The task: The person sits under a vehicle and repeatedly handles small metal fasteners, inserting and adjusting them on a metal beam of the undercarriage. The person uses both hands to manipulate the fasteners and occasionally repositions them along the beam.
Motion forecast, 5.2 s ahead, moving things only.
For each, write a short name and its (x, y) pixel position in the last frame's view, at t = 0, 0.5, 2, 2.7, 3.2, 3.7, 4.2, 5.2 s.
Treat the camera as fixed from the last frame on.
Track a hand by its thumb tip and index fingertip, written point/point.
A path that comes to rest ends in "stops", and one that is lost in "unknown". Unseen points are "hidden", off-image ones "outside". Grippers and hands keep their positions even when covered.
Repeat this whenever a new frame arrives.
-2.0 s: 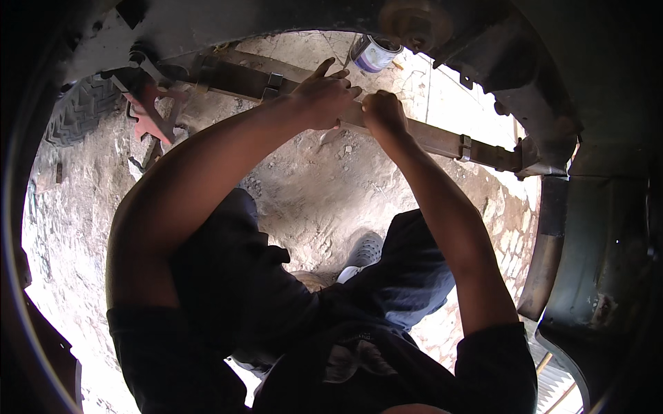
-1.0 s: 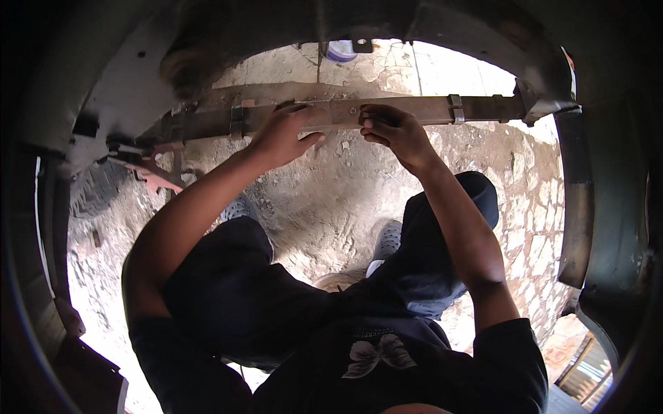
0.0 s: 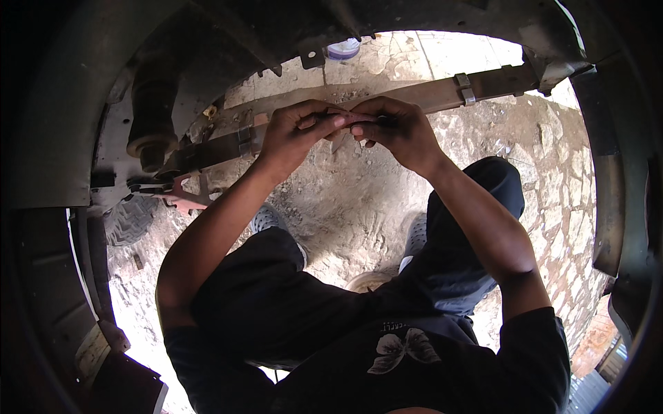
small reddish-brown piece of sandpaper: (351, 118) (354, 125) (349, 144) (350, 141) (344, 157) (334, 150) (313, 185) (360, 114)
left hand: (339, 120)/(341, 115) (342, 128)/(338, 120) (335, 143)/(341, 130) (339, 139)/(343, 123) (334, 154)/(342, 144) (321, 146)/(329, 141) (307, 197)/(304, 183) (361, 129)/(359, 113)
right hand: (357, 131)/(353, 115) (356, 137)/(352, 125) (365, 146)/(357, 136) (362, 150)/(353, 138) (357, 156)/(351, 149) (344, 158)/(338, 150) (323, 190)/(314, 174) (370, 117)/(368, 109)

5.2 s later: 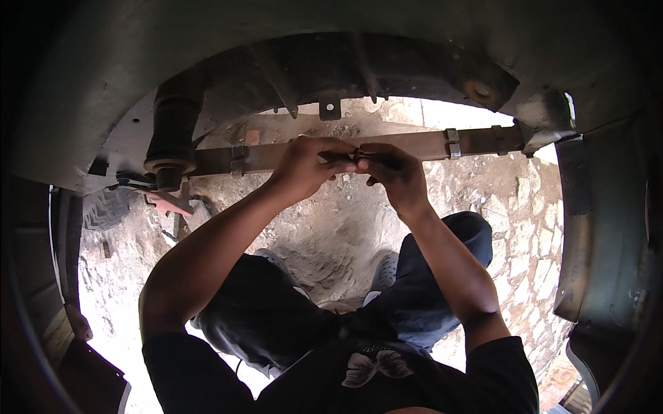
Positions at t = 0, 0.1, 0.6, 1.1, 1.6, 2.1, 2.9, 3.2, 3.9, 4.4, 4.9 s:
small reddish-brown piece of sandpaper: (354, 156) (353, 158) (350, 165) (392, 144) (359, 144) hidden hidden hidden hidden hidden hidden
left hand: (353, 171)/(353, 155) (352, 172)/(352, 156) (339, 177)/(333, 167) (313, 151)/(307, 135) (295, 120)/(296, 115) (319, 115)/(314, 108) (311, 123)/(311, 117) (307, 127)/(308, 120) (301, 129)/(303, 122) (286, 130)/(290, 126) (286, 134)/(289, 131)
right hand: (363, 162)/(362, 152) (362, 163)/(361, 155) (359, 165)/(360, 156) (395, 143)/(393, 136) (351, 148)/(352, 142) (345, 156)/(340, 154) (337, 148)/(335, 149) (339, 142)/(335, 141) (339, 134)/(339, 134) (333, 145)/(333, 144) (338, 153)/(338, 152)

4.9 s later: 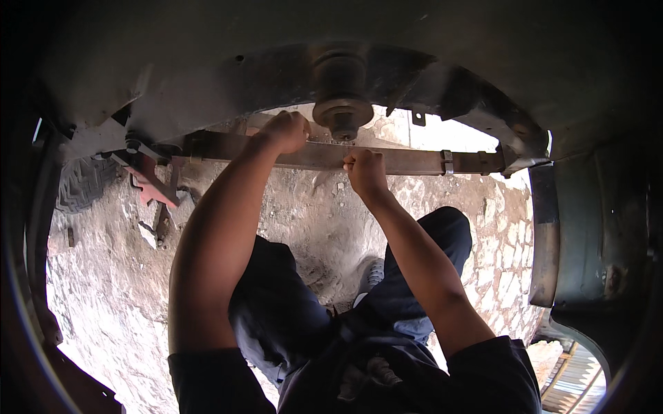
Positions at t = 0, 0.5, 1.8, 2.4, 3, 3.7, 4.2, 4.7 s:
small reddish-brown piece of sandpaper: hidden hidden hidden hidden (371, 173) (378, 181) (375, 182) (352, 200)
left hand: (306, 134)/(307, 131) (312, 137)/(317, 134) (325, 137)/(330, 129) (301, 146)/(305, 140) (366, 174)/(370, 157) (372, 182)/(369, 172) (366, 183)/(366, 173) (346, 205)/(347, 192)
right hand: (349, 160)/(348, 159) (353, 160)/(351, 159) (350, 151)/(349, 149) (346, 159)/(345, 158) (385, 175)/(366, 161) (385, 187)/(380, 177) (385, 189)/(380, 181) (358, 211)/(357, 199)

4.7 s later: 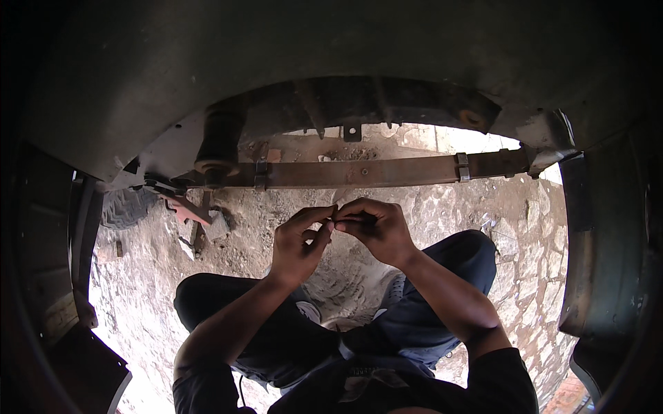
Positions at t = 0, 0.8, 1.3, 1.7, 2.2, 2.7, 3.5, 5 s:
small reddish-brown piece of sandpaper: (336, 217) (339, 227) (354, 200) (350, 210) (350, 215) (360, 176) (354, 181) (361, 177)
left hand: (329, 223)/(332, 209) (339, 235)/(328, 206) (346, 204)/(342, 187) (347, 222)/(344, 200) (351, 219)/(348, 201) (338, 180)/(333, 160) (333, 177)/(334, 161) (325, 188)/(322, 161)
right hand: (341, 228)/(341, 216) (346, 229)/(343, 216) (350, 207)/(352, 197) (350, 221)/(353, 213) (358, 214)/(354, 206) (367, 175)/(361, 173) (354, 181)/(354, 176) (364, 177)/(360, 173)

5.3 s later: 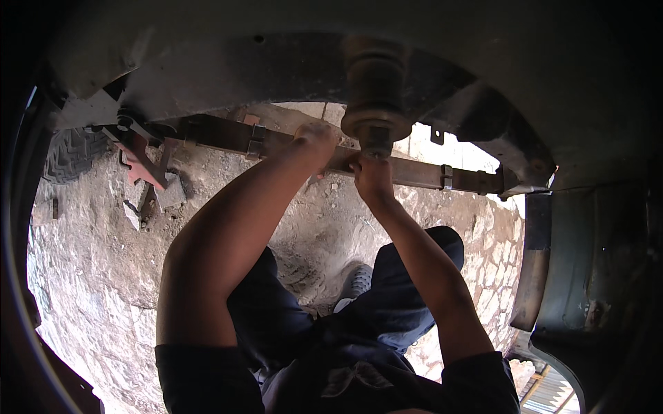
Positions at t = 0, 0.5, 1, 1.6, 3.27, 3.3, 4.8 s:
left hand: (321, 171)/(324, 145) (317, 165)/(316, 150) (313, 170)/(314, 147) (357, 178)/(358, 166) (309, 168)/(317, 142) (309, 168)/(317, 144) (312, 161)/(317, 146)

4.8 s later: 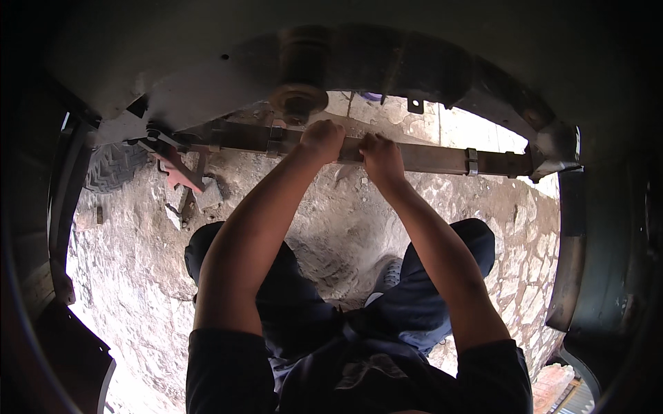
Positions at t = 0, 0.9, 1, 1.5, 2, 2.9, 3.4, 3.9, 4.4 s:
small reddish-brown piece of sandpaper: hidden (381, 169) (372, 150) hidden hidden hidden hidden hidden hidden
right hand: (364, 148)/(363, 146) (377, 168)/(377, 165) (369, 154)/(370, 150) (363, 147)/(364, 148) (366, 151)/(367, 150) (365, 146)/(364, 145) (362, 156)/(364, 154) (366, 158)/(367, 154) (368, 152)/(367, 149)

